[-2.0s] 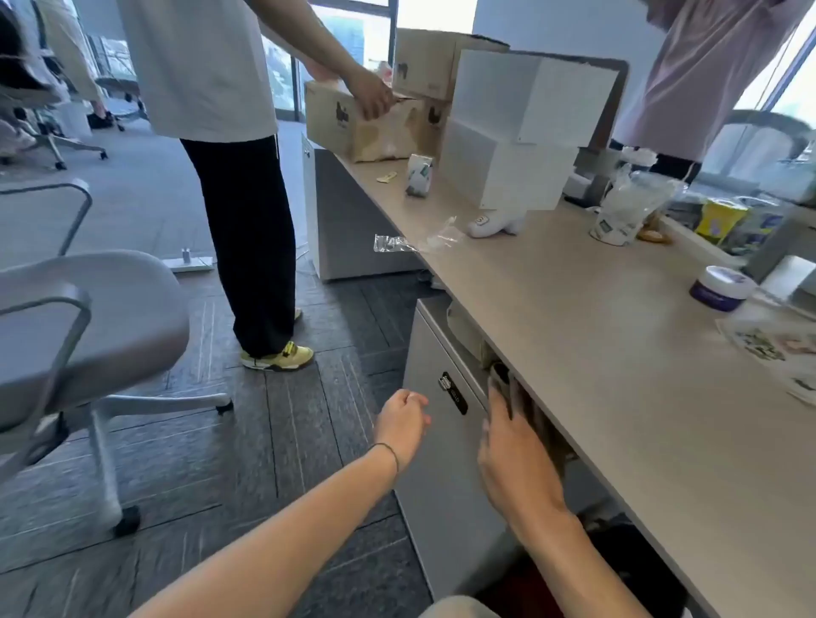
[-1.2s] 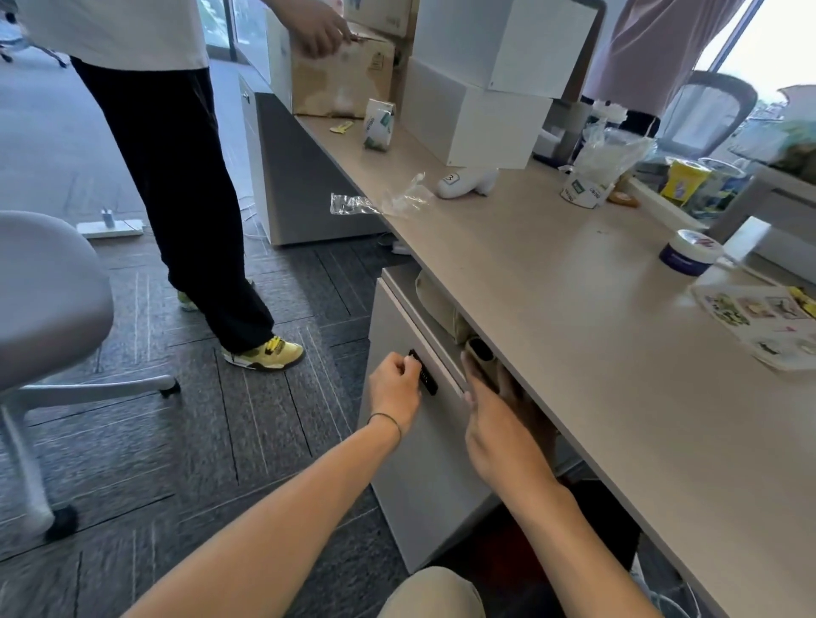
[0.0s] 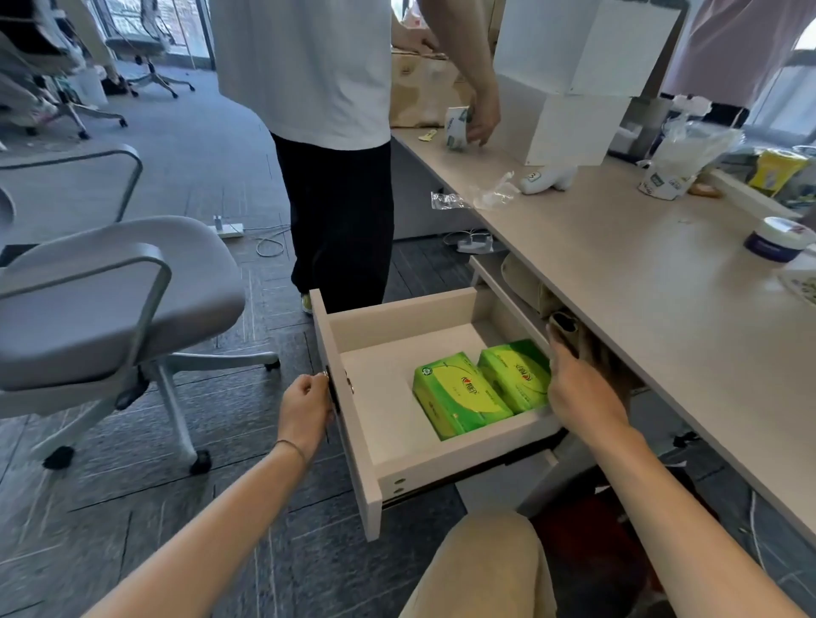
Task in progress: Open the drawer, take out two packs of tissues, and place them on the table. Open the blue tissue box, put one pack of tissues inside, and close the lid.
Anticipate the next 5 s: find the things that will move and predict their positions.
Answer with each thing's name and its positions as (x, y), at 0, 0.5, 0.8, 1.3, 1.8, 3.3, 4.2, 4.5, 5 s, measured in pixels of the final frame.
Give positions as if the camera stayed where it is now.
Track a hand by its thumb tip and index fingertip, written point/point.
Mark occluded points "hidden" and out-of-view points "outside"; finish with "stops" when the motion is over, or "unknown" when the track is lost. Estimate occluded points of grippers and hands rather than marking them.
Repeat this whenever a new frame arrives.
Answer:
green tissue pack: (460, 398) (460, 398) (476, 394) (427, 398) (418, 401) (699, 300) (641, 292) stops
green tissue pack: (518, 373) (518, 373) (523, 363) (478, 358) (472, 332) outside outside stops
left hand: (324, 376)/(326, 393) (450, 400)/(495, 361) (426, 417)/(477, 376) (390, 423)/(442, 377) (389, 426)/(434, 379) (753, 319)/(700, 251) outside outside outside
right hand: (564, 370)/(550, 324) (524, 398)/(507, 366) (511, 393)/(517, 347) (467, 400)/(483, 353) (458, 353)/(482, 310) outside outside outside outside

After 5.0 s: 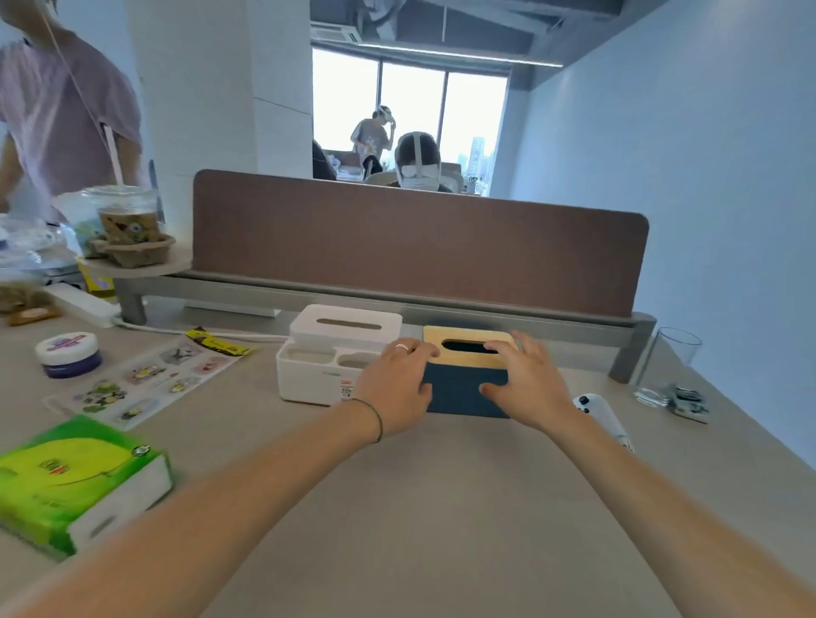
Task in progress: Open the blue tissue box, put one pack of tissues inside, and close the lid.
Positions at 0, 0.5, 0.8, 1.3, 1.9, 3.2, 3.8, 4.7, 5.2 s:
blue tissue box: (464, 385) (467, 386) (467, 422) (392, 517) (391, 514) (399, 495) stops
slotted wooden lid: (468, 345) (466, 347) (466, 372) (394, 437) (392, 435) (421, 401) (604, 495) (605, 543) (625, 547)
left hand: (432, 379)/(438, 345) (456, 375)/(450, 347) (455, 410)/(451, 372) (381, 506)/(374, 451) (376, 524)/(319, 401) (420, 476)/(359, 336) (676, 586)/(627, 471) outside/(607, 533) (582, 465)/(568, 423)
right hand: (481, 385)/(488, 342) (471, 381)/(483, 354) (471, 417)/(486, 379) (402, 504)/(413, 445) (357, 425)/(385, 467) (417, 400)/(429, 448) (634, 491)/(624, 489) (649, 549)/(632, 540) (603, 461)/(581, 432)

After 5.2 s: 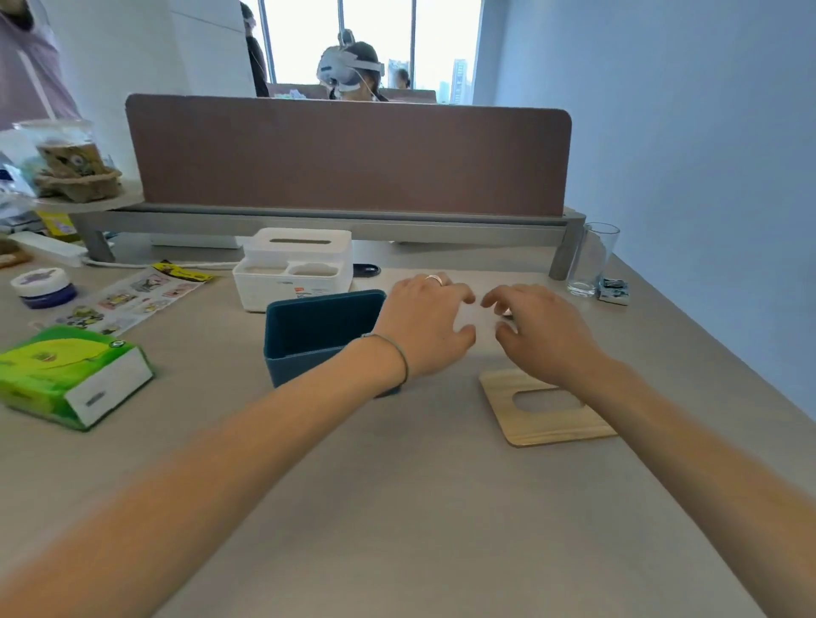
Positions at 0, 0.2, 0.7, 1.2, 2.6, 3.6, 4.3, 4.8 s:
green tissue pack: (73, 375) (73, 375) (73, 375) (117, 375) (279, 275) (330, 348) (321, 340) (321, 340)
left hand: (476, 319)/(472, 292) (405, 293)/(401, 269) (191, 311)/(190, 287) (36, 340)/(43, 323) (207, 282)/(214, 245) (317, 375)/(310, 344) (427, 365)/(427, 337) (546, 451)/(524, 359)
right hand: (500, 320)/(486, 300) (437, 299)/(424, 283) (227, 301)/(213, 291) (92, 372)/(107, 319) (295, 313)/(274, 233) (340, 358)/(332, 345) (447, 312)/(435, 313) (590, 400)/(574, 386)

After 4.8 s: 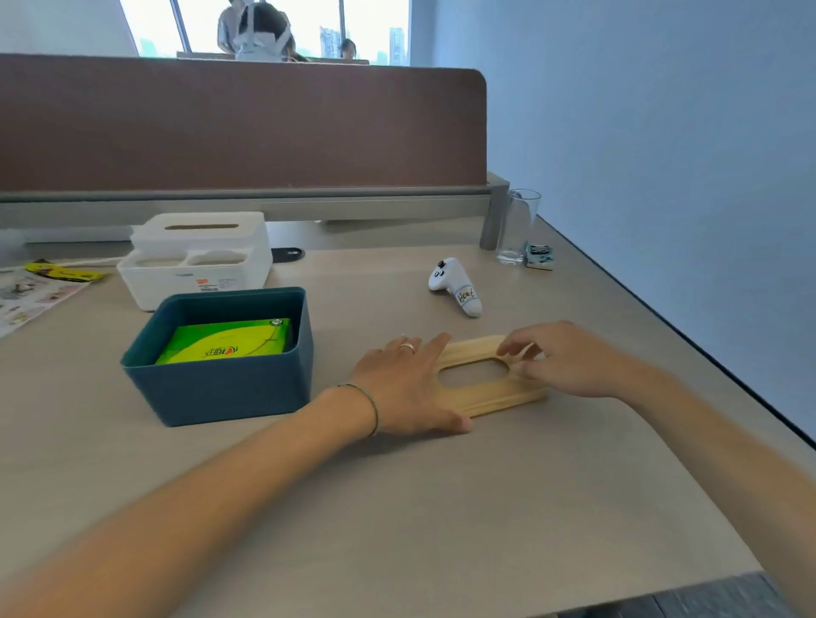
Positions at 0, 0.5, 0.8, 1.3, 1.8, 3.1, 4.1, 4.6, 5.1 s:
green tissue pack: (226, 343) (226, 343) (226, 343) (226, 343) (226, 343) (226, 343) (222, 310) (276, 274) (354, 227)
blue tissue box: (224, 362) (224, 362) (224, 362) (224, 362) (224, 362) (224, 362) (226, 355) (286, 317) (359, 262)
slotted wooden lid: (476, 375) (471, 365) (461, 344) (333, 294) (251, 320) (242, 307) (240, 307) (288, 272) (357, 228)
left hand: (471, 426)/(449, 334) (474, 407)/(453, 335) (448, 381)/(437, 312) (276, 342)/(303, 248) (166, 368)/(208, 274) (177, 354)/(190, 276) (164, 338)/(181, 302) (237, 285)/(235, 258) (328, 229)/(312, 212)
right hand: (514, 368)/(499, 356) (514, 413)/(500, 367) (502, 417)/(475, 324) (366, 359)/(344, 232) (270, 363)/(247, 254) (263, 326)/(285, 267) (292, 311)/(281, 283) (329, 281)/(331, 248) (389, 234)/(385, 213)

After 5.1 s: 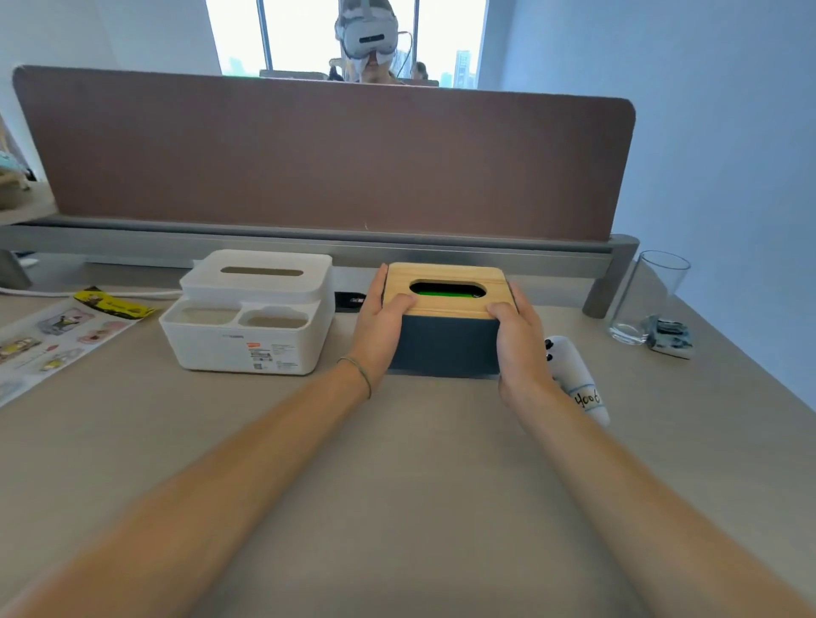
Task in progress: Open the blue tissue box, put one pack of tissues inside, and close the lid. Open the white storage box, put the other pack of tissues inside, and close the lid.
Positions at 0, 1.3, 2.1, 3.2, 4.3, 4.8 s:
white storage box: (250, 324) (250, 324) (245, 342) (262, 445) (280, 431) (267, 424)
white slotted lid: (259, 275) (259, 275) (256, 287) (262, 369) (269, 360) (267, 322)
left hand: (411, 291)/(392, 264) (238, 265)/(234, 233) (193, 286)/(201, 265) (161, 335)/(196, 329) (178, 330)/(236, 333) (159, 317)/(164, 264)
right hand: (490, 305)/(487, 277) (322, 312)/(327, 259) (278, 315)/(305, 272) (201, 393)/(222, 364) (200, 402)/(208, 345) (179, 376)/(205, 304)

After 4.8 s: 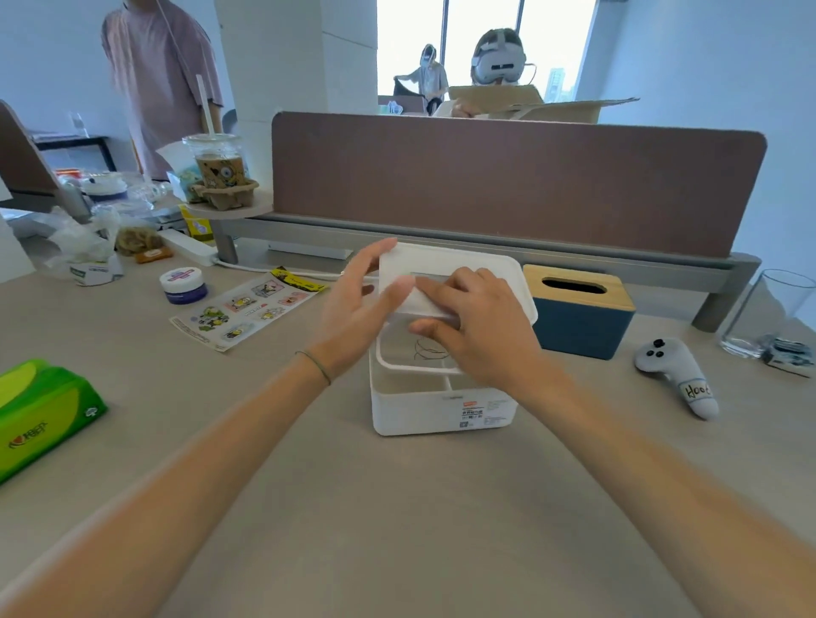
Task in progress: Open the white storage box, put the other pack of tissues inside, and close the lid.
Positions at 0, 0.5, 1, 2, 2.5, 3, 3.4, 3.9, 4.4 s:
green tissue pack: (42, 415) (42, 415) (42, 415) (42, 415) (42, 415) (42, 415) (42, 415) (78, 408) (139, 377)
white slotted lid: (453, 291) (618, 345) (698, 429) (689, 471) stops
left hand: (408, 275)/(397, 245) (597, 389)/(580, 297) (677, 467)/(665, 394) (660, 437)/(655, 393) (499, 329)/(502, 288) (283, 337)/(288, 296) (112, 375)/(121, 331) (33, 445)/outside (72, 429)/(50, 342)
right hand: (414, 314)/(418, 273) (595, 375)/(583, 331) (694, 460)/(670, 405) (690, 428)/(678, 386) (539, 344)/(529, 304) (318, 337)/(304, 303) (177, 368)/(159, 335) (126, 384)/(103, 355) (153, 386)/(137, 310)

